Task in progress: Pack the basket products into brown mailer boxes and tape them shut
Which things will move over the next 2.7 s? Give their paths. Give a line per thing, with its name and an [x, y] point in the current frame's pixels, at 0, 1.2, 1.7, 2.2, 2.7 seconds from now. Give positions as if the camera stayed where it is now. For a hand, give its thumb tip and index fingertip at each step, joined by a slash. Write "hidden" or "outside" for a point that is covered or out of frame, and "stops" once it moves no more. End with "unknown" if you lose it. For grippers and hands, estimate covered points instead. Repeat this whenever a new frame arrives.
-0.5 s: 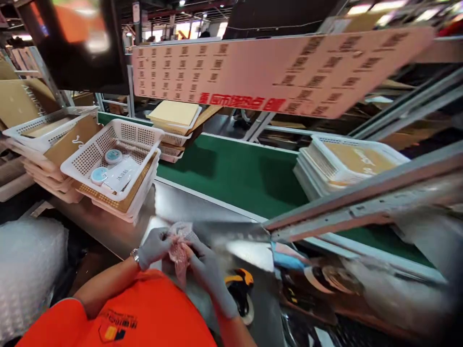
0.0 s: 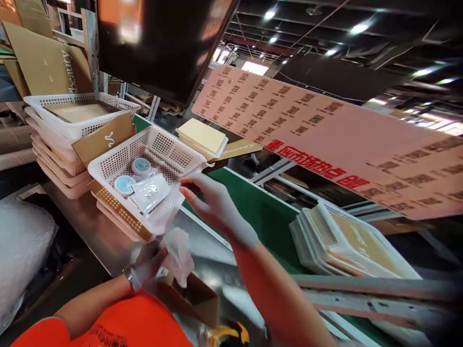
pink bubble wrap pouch: [177, 254] [169, 259] [189, 255] [214, 301] [238, 331]
round blue-lidded jar: [124, 184] [125, 184] [293, 260] [248, 320] hidden
round blue-lidded jar: [142, 167] hidden [265, 237] hidden hidden
left hand: [170, 249]/[166, 258] [163, 252]/[156, 256] [181, 250]/[175, 258] [217, 283]/[203, 284] [241, 328]/[229, 327]
right hand: [179, 187]/[176, 183] [120, 193]/[119, 180] [294, 257]/[267, 250] [245, 315]/[241, 299] unknown

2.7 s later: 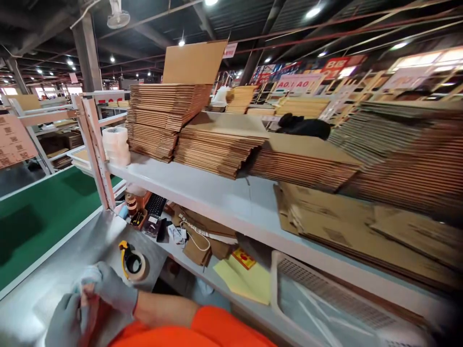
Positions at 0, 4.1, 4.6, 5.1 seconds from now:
pink bubble wrap pouch: [88, 299] [68, 306] outside outside
left hand: [84, 297]/[87, 306] [53, 324]/[53, 316] outside outside

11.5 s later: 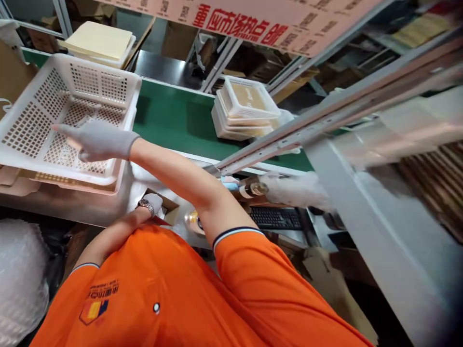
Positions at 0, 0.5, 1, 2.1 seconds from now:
small white product box: [74, 144] [137, 187] [170, 209] hidden
right hand: [85, 148]/[72, 141] [168, 209]/[165, 205] [166, 207]/[165, 205] [164, 205]/[161, 206]

